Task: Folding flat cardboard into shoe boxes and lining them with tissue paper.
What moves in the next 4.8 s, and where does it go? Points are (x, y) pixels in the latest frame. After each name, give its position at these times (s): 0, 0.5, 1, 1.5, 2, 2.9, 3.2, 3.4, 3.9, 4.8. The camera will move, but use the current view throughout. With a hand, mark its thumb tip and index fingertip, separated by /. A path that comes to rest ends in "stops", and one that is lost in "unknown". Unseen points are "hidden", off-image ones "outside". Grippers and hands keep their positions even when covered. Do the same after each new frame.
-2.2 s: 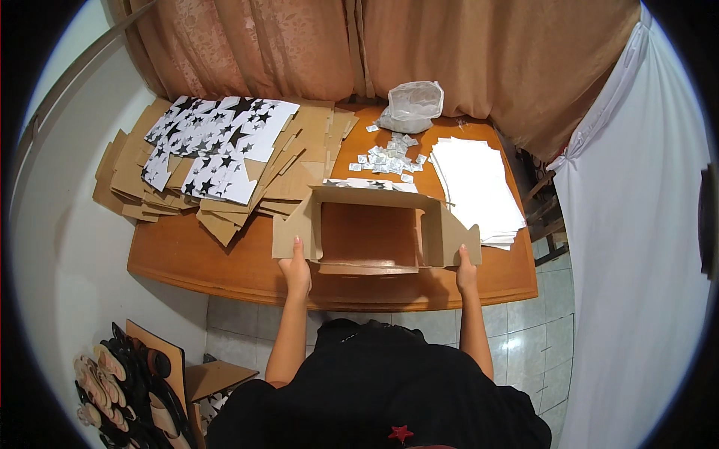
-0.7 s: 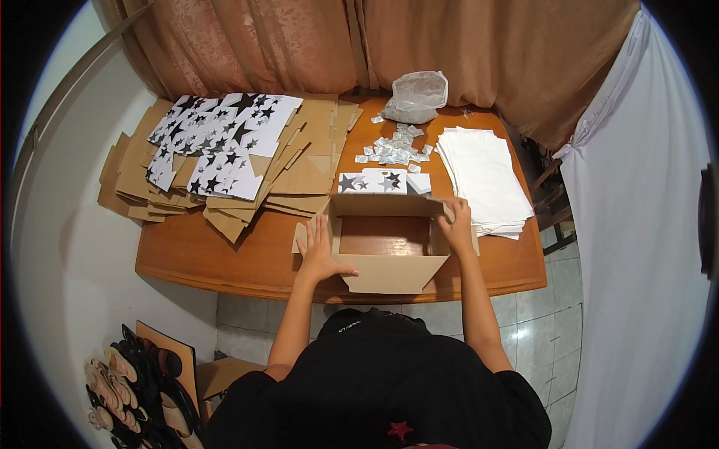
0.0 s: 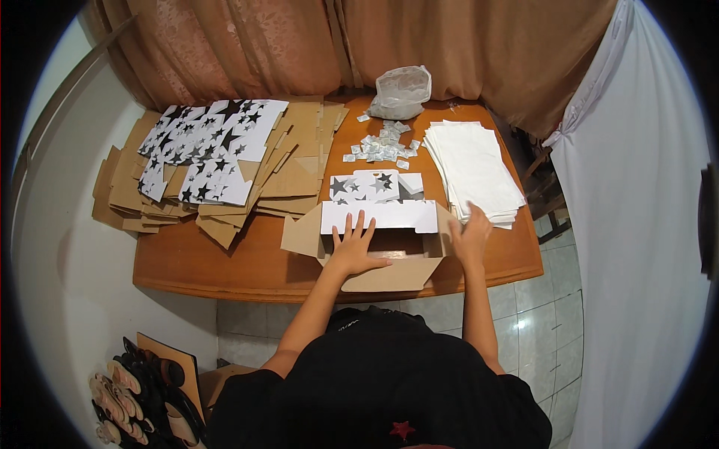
star-patterned cardboard shoe box: (379, 233) (380, 234) (376, 234) (378, 231) (378, 232) (379, 230) (379, 230) (379, 231) (385, 218) (362, 224)
left hand: (389, 268)/(372, 221) (388, 273)/(374, 235) (386, 268)/(370, 232) (332, 233)/(317, 222) (379, 268)/(364, 246) (361, 232)/(340, 210) (360, 235)/(335, 213) (359, 236)/(333, 212) (338, 239)/(325, 223) (418, 275)/(430, 264)
right hand: (453, 220)/(464, 210) (428, 225)/(434, 212) (406, 235)/(423, 203) (397, 235)/(413, 200) (397, 235)/(414, 201) (407, 222)/(412, 205) (404, 232)/(410, 206) (403, 234)/(410, 205) (426, 219)/(448, 205) (421, 224)/(416, 227)

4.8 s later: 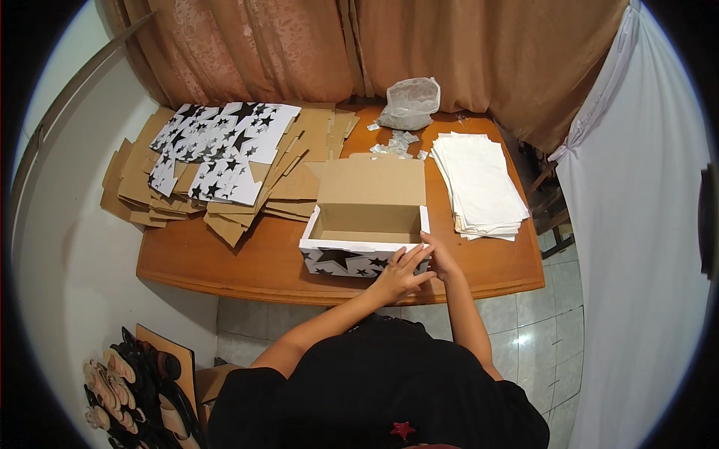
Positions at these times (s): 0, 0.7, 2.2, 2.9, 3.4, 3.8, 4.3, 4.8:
star-patterned cardboard shoe box: (366, 230) (379, 223) stops
white tissue paper sheet: (480, 182) (480, 182) (442, 192) (380, 209) (379, 211) (376, 213) (378, 223) (378, 228)
left hand: (420, 282)/(431, 271) (357, 247)/(343, 222) (419, 187)/(424, 184) (363, 218)/(348, 187) (392, 255)/(387, 247) (399, 249)/(395, 249) (397, 192)/(391, 176) (398, 202)/(388, 190)
right hand: (424, 232)/(419, 235) (440, 231)/(443, 224) (412, 256)/(413, 246) (393, 193)/(393, 176) (389, 200)/(390, 177) (382, 203)/(383, 180) (415, 165)/(419, 156) (398, 172)/(400, 166)

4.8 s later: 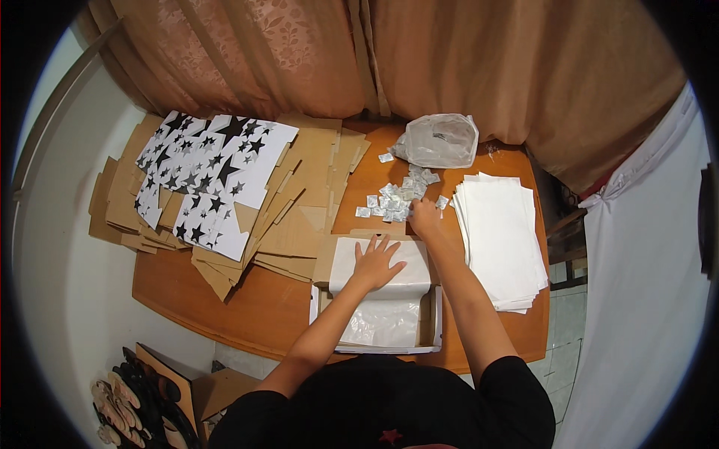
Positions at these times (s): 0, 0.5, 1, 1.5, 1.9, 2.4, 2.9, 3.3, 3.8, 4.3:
star-patterned cardboard shoe box: (376, 301) (376, 301) (376, 301) (376, 301) (376, 301) (376, 301) (376, 301) (376, 301) (376, 301) (383, 286)
white tissue paper sheet: (380, 292) (382, 287) (379, 279) (383, 272) (376, 283) (382, 298) (382, 305) (389, 311) (387, 311) (385, 306)
small silica gel packet: (415, 205) (428, 212) (375, 324) (375, 324) (375, 324) hidden hidden hidden hidden hidden
left hand: (406, 265)/(396, 244) (394, 260)/(383, 232) (353, 250)/(333, 231) (356, 255)/(338, 230) (340, 265)/(337, 240) (334, 280)/(340, 271) (363, 311)/(370, 299) (372, 320)/(379, 308) (359, 314)/(362, 308) (335, 292)/(325, 273)
right hand: (411, 216)/(414, 207) (428, 211)/(431, 207) (410, 269)/(415, 257) (419, 255)/(442, 243) (423, 265)/(431, 248) (433, 286)/(433, 288) (433, 307)/(423, 310) (437, 315)/(418, 318) (422, 309)/(413, 297) (443, 260)/(453, 245)

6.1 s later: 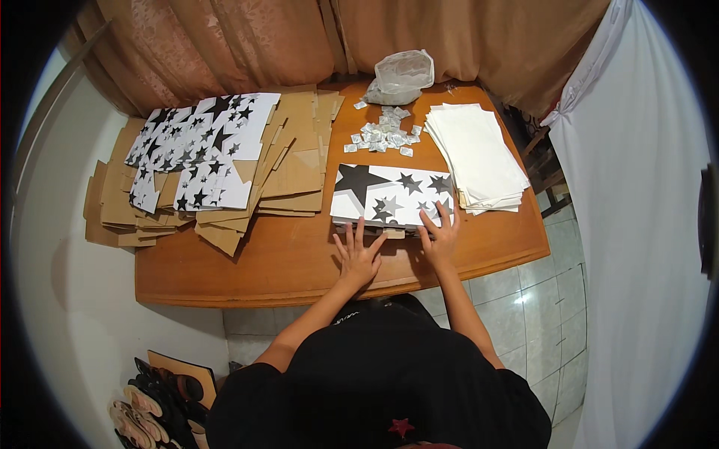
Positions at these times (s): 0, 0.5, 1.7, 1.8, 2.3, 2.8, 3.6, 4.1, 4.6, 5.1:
star-patterned cardboard shoe box: (392, 200) (392, 200) (393, 199) (392, 199) (392, 197) (381, 215) (275, 324) hidden hidden hidden
left hand: (378, 255)/(385, 235) (377, 245)/(385, 234) (380, 233)/(379, 225) (380, 234)/(378, 225) (381, 228)/(376, 220) (369, 234)/(350, 230) (304, 363)/(270, 354) unknown
right hand: (420, 227)/(422, 214) (419, 227)/(420, 216) (396, 233)/(395, 231) (395, 232)/(394, 230) (393, 224)/(398, 204) (425, 201)/(432, 195) (352, 353)/(318, 306) outside/(135, 435) unknown

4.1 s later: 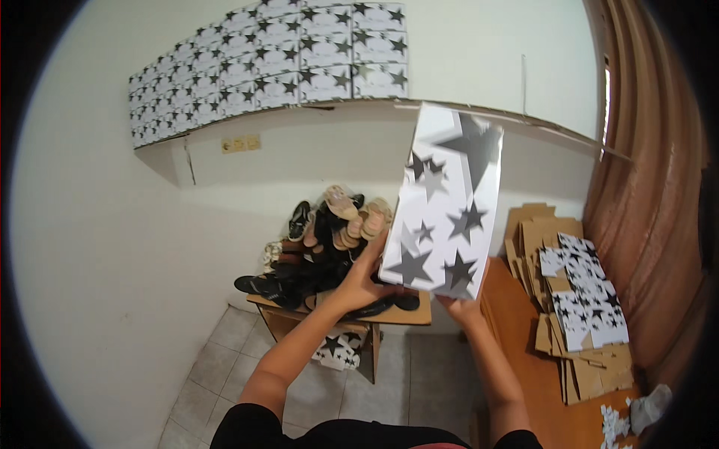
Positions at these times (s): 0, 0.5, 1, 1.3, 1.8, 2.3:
star-patterned cardboard shoe box: (443, 202) (392, 33) outside (380, 1) hidden hidden
left hand: (400, 290)/(390, 229) (369, 76)/(360, 66) outside outside outside (378, 10)/outside
right hand: (433, 293)/(475, 248) (411, 66)/(440, 34) outside outside outside (383, 4)/outside

